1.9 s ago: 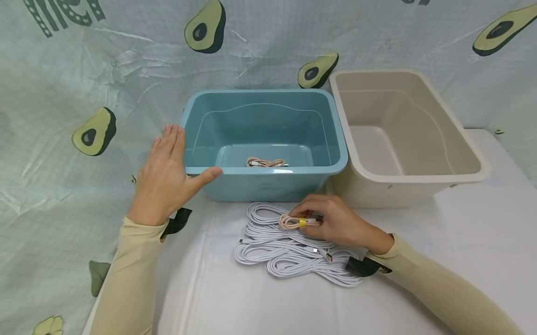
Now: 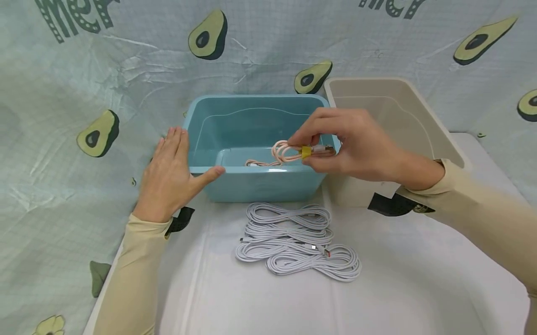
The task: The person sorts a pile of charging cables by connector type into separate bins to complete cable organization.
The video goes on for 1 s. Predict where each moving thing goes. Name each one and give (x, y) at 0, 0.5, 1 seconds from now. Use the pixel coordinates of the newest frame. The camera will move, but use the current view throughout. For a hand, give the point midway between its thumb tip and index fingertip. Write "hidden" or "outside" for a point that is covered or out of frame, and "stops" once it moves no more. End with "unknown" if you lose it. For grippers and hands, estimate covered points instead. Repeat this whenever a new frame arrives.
small pink cable with yellow tie: (300, 152) (287, 122) (276, 100)
right hand: (296, 153) (282, 124) (272, 101)

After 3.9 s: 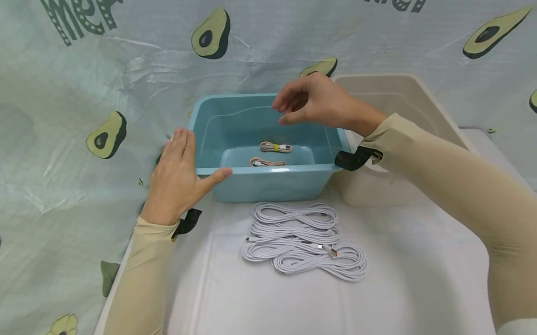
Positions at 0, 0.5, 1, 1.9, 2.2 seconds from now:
left hand: (206, 150) (207, 150) (206, 150) (268, 98) unknown
right hand: (275, 117) (283, 144) (299, 202) (312, 253) unknown

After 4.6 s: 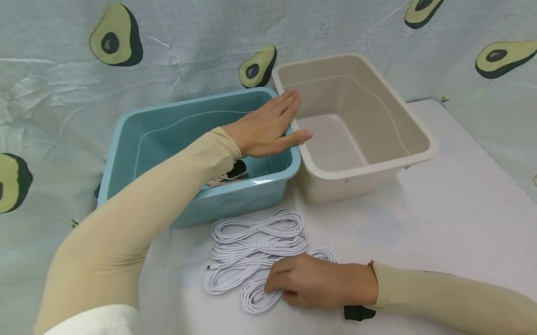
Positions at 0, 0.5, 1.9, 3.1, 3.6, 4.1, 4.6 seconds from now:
coiled white charging cable: (270, 291) (276, 289) (288, 303) (296, 281) (304, 249) (313, 188) hidden
right hand: (270, 293) (281, 285) (281, 306) (290, 285) (298, 252) (310, 189) unknown

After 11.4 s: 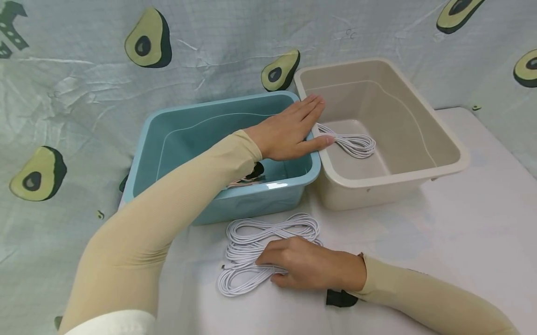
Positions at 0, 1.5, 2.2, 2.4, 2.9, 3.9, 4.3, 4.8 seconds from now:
coiled white charging cable: (265, 270) (267, 287) (269, 293) (269, 293) (272, 289) (299, 243) (308, 211) (328, 161)
right hand: (260, 272) (262, 281) (259, 293) (260, 293) (264, 289) (293, 241) (303, 211) (323, 160)

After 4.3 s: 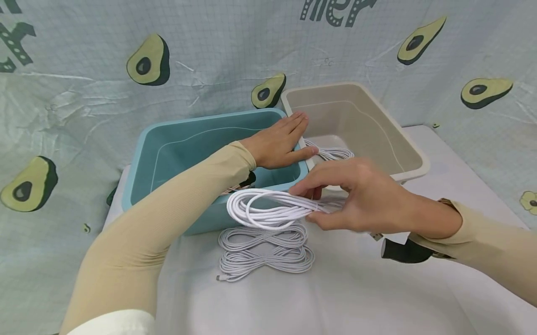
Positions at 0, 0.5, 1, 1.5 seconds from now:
coiled white charging cable: (300, 207) (316, 163) (333, 124) hidden
right hand: (296, 207) (311, 162) (327, 123) unknown

